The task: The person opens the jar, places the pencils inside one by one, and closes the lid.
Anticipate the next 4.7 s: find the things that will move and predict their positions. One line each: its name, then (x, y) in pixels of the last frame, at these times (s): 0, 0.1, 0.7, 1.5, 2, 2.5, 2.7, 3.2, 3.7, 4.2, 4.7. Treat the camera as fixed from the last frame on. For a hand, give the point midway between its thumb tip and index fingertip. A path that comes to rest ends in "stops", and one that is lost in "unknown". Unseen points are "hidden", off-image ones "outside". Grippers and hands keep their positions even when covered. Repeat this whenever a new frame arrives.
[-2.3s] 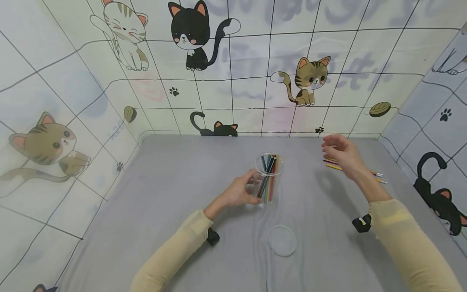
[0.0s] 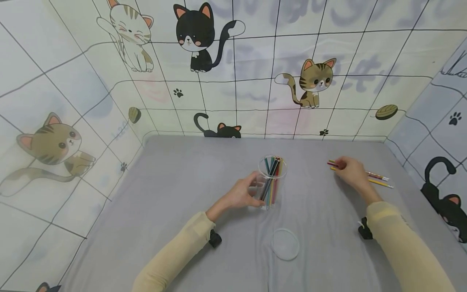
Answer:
orange-yellow pencil: (362, 178) (362, 178) (363, 174) (344, 165) (334, 155) (331, 144) (330, 141) (327, 134) (323, 124) (298, 133) (277, 149)
right hand: (340, 167) (339, 169) (345, 163) (339, 143) (335, 133) (339, 121) (341, 118) (341, 109) (345, 98) (318, 111) (294, 133)

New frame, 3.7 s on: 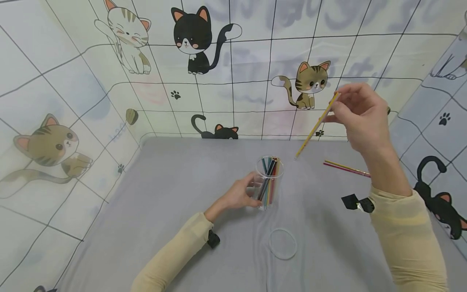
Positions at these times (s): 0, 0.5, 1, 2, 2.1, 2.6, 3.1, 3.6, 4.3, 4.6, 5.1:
orange-yellow pencil: (317, 125) (294, 133) (274, 150) (263, 169) (263, 171) (268, 182) hidden hidden hidden hidden hidden
right hand: (338, 99) (313, 112) (289, 133) (272, 158) (269, 161) (286, 153) (306, 152) (315, 153) (324, 154) (326, 154) (331, 154)

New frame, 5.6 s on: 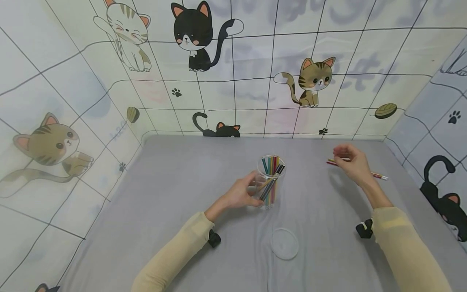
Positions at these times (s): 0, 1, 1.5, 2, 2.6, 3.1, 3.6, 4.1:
red pencil: (357, 170) (357, 170) (357, 170) (357, 170) (356, 172) (349, 164) (342, 159) (337, 156)
right hand: (338, 154) (339, 157) (337, 157) (336, 161) (336, 159) (335, 147) (329, 140) (325, 136)

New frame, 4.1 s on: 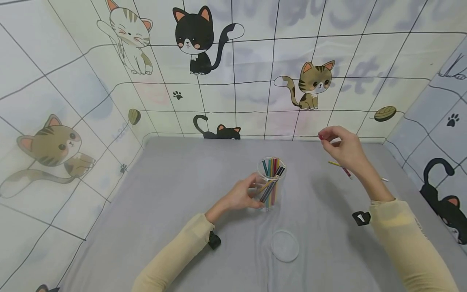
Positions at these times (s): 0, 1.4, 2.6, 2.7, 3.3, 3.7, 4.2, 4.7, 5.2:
red pencil: (336, 158) (300, 142) (265, 166) (265, 170) hidden hidden hidden hidden hidden
right hand: (324, 138) (300, 128) (266, 154) (265, 157) (265, 168) (285, 158) (312, 157) (319, 156) (328, 156)

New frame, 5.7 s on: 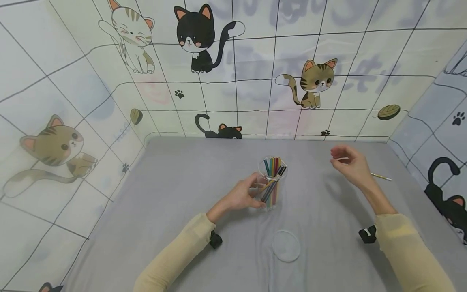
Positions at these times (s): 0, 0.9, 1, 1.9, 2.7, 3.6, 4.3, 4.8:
yellow pencil with eraser: (360, 171) (360, 171) (360, 171) (360, 171) (360, 171) (358, 165) (344, 154) (336, 149)
right hand: (336, 157) (346, 155) (347, 155) (344, 154) (341, 157) (342, 155) (332, 139) (326, 136)

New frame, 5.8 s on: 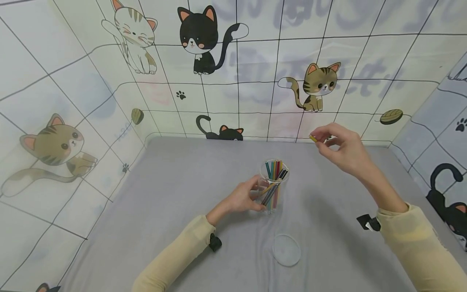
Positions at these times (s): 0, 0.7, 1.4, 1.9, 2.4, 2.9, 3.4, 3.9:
yellow pencil with eraser: (325, 152) (315, 151) (307, 152) (298, 153) (287, 154) (275, 160) (267, 167) (265, 175)
right hand: (318, 140) (311, 143) (303, 144) (299, 142) (297, 142) (285, 148) (275, 156) (270, 162)

